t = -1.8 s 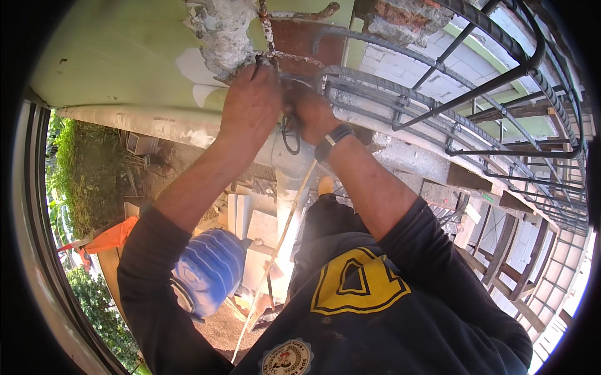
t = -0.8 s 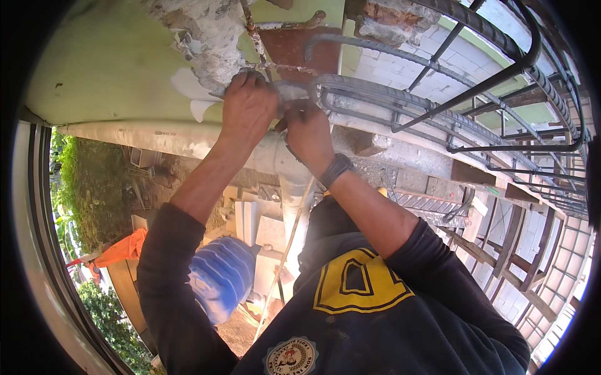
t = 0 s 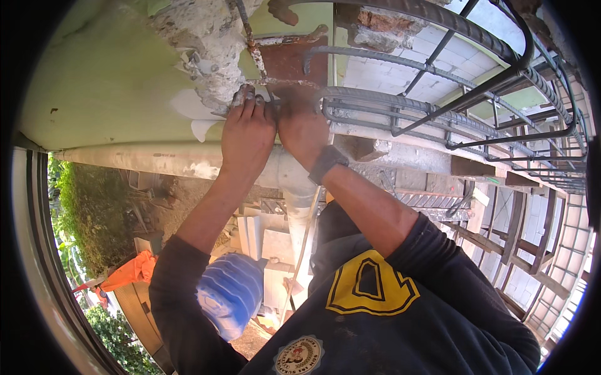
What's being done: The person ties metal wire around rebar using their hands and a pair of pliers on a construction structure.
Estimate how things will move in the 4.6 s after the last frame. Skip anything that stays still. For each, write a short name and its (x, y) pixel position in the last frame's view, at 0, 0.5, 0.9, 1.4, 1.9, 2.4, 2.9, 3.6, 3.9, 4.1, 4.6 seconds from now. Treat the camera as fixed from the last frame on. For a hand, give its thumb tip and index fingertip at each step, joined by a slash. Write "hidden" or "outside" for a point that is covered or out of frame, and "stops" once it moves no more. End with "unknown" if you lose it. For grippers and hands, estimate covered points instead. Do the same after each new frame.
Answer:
looped dark tie wire: (299, 164) (307, 175) (305, 175) (283, 154) (286, 160) (284, 160) (288, 161) (290, 160) (288, 160) (287, 157) (279, 161)
left hand: (264, 120)/(262, 106) (266, 116)/(266, 107) (262, 113)/(261, 106) (261, 115)/(259, 105) (264, 116)/(261, 102) (259, 117)/(258, 106) (258, 120)/(262, 107) (268, 120)/(261, 110) (257, 118)/(255, 102) (267, 128)/(252, 100) (240, 119)/(238, 114)
right hand: (284, 117)/(285, 110) (301, 127)/(298, 122) (301, 121)/(296, 124) (282, 100)/(278, 113) (279, 100)/(277, 116) (278, 105)/(277, 114) (282, 95)/(277, 115) (280, 98)/(275, 116) (279, 98)/(274, 113) (280, 93)/(270, 106) (270, 105)/(263, 111)

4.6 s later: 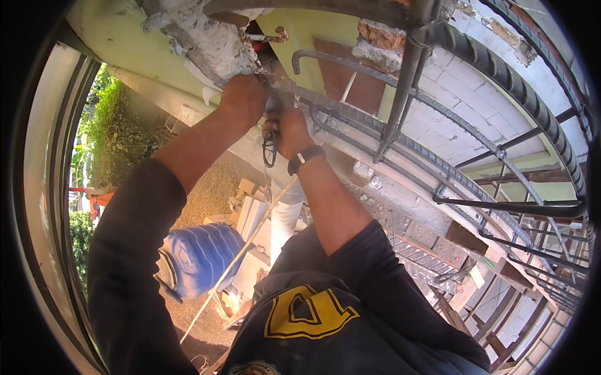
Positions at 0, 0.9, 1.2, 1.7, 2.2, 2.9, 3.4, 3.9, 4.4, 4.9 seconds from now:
looped dark tie wire: (269, 148) (264, 139) (256, 144) (260, 140) (263, 138) (250, 142) (255, 143) (262, 143) (264, 142) (275, 140)
left hand: (250, 99)/(252, 95) (259, 104)/(248, 97) (249, 112)/(245, 93) (258, 101)/(263, 85) (269, 100)/(258, 90) (253, 101)/(255, 95) (254, 106)/(253, 98) (269, 93)/(263, 85) (272, 94)/(264, 84) (270, 88)/(262, 84)
right hand: (281, 96)/(273, 100) (271, 92)/(270, 85) (277, 87)/(263, 92) (282, 84)/(270, 90) (283, 81)/(267, 89) (267, 91)/(257, 89) (263, 99)/(258, 96) (267, 98)/(270, 92) (270, 97)/(270, 92) (283, 107)/(278, 101)

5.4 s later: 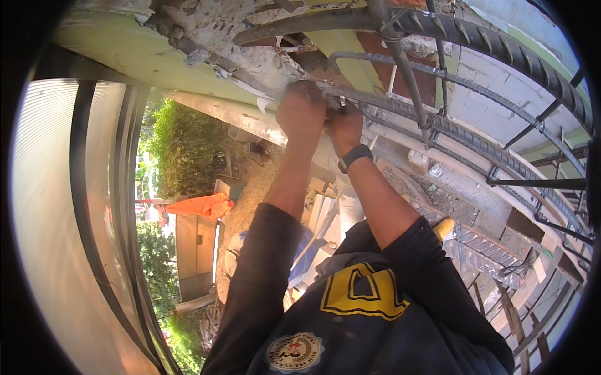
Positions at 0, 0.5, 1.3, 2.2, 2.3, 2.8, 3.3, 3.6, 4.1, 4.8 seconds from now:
left hand: (313, 86)/(311, 87) (321, 101)/(311, 97) (324, 85)/(313, 77) (312, 99)/(308, 91) (319, 91)/(318, 83) (315, 90)/(315, 90) (313, 89)/(312, 90) (314, 88)/(310, 89) (314, 87)/(304, 92) (313, 92)/(312, 90)
right hand: (337, 107)/(329, 104) (335, 106)/(331, 99) (337, 93)/(333, 98) (327, 111)/(330, 106) (337, 106)/(338, 99) (336, 111)/(331, 106) (332, 112)/(332, 102) (335, 111)/(332, 99) (332, 108)/(327, 102) (327, 111)/(332, 105)

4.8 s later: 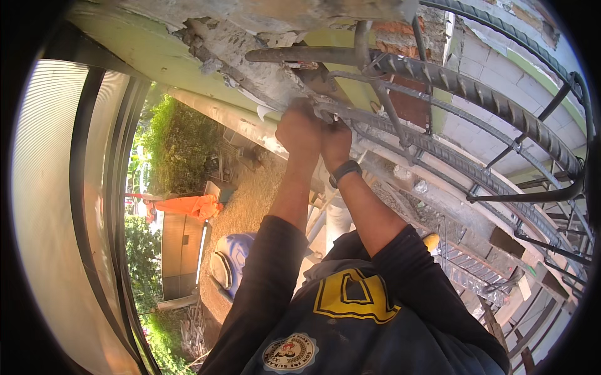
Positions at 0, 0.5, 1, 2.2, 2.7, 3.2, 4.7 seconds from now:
left hand: (307, 106)/(306, 103) (317, 120)/(313, 117) (320, 126)/(316, 121) (319, 118)/(321, 107) stops
right hand: (319, 123)/(324, 118) (329, 121)/(328, 118) (321, 116)/(324, 123) (327, 124)/(333, 123) (332, 123)/(337, 122) (329, 120)/(335, 117) (324, 121)/(333, 122)

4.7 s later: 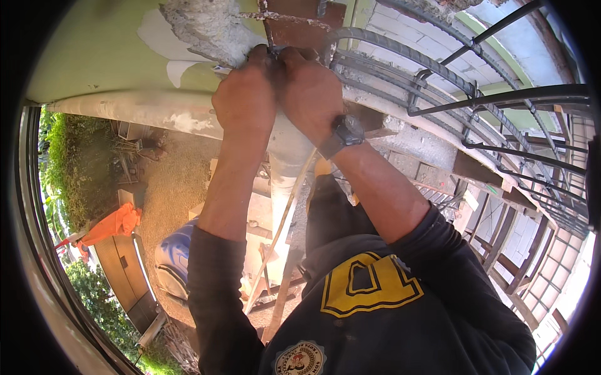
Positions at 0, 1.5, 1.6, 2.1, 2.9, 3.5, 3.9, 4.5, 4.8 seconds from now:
looped dark tie wire: (275, 57) (273, 56) (274, 57) (270, 60) (271, 57) (272, 61) (273, 67) (280, 102) (284, 100)
left hand: (266, 65)/(264, 51) (255, 69)/(263, 54) (254, 59)/(262, 46) (249, 56)/(251, 49) (255, 63)/(256, 54) (258, 66)/(258, 48) (265, 65)/(260, 48) (262, 64)/(263, 48) (259, 67)/(264, 50)
right hand: (276, 66)/(285, 67) (286, 65)/(288, 62) (286, 64)/(288, 62) (283, 65)/(288, 61) (279, 69)/(285, 64) (278, 69)/(283, 64) (281, 74)/(285, 71) (287, 67)/(291, 67) (289, 77)/(287, 67)

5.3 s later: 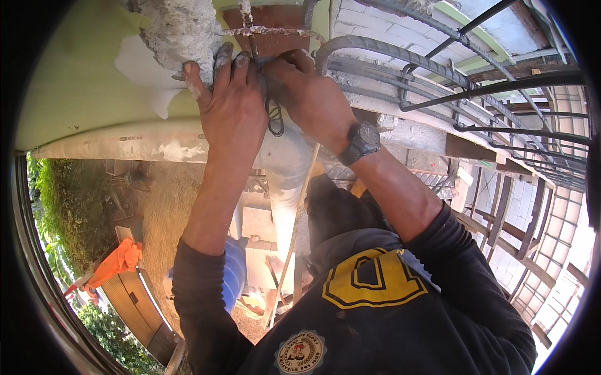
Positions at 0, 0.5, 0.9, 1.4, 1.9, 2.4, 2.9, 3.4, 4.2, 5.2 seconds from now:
looped dark tie wire: (274, 116) (271, 117) (267, 91) (275, 97) (271, 102) (268, 90) (274, 79) (267, 78) (267, 78) (263, 72)
left hand: (247, 86)/(251, 64) (242, 90)/(247, 64) (242, 90)/(247, 62) (245, 90)/(248, 63) (244, 92)/(249, 65) (250, 91)/(248, 68) (250, 92)/(252, 61) (262, 129)/(257, 120) (247, 82)/(235, 59) (251, 90)/(242, 70)
right hand: (279, 93)/(270, 69) (273, 102)/(266, 72) (266, 103)/(266, 72) (274, 97)/(274, 70) (280, 95)/(281, 87) (272, 94)/(281, 88) (272, 98)/(272, 104) (444, 131)/(440, 113) (430, 93)/(423, 81) (417, 99)/(415, 88)

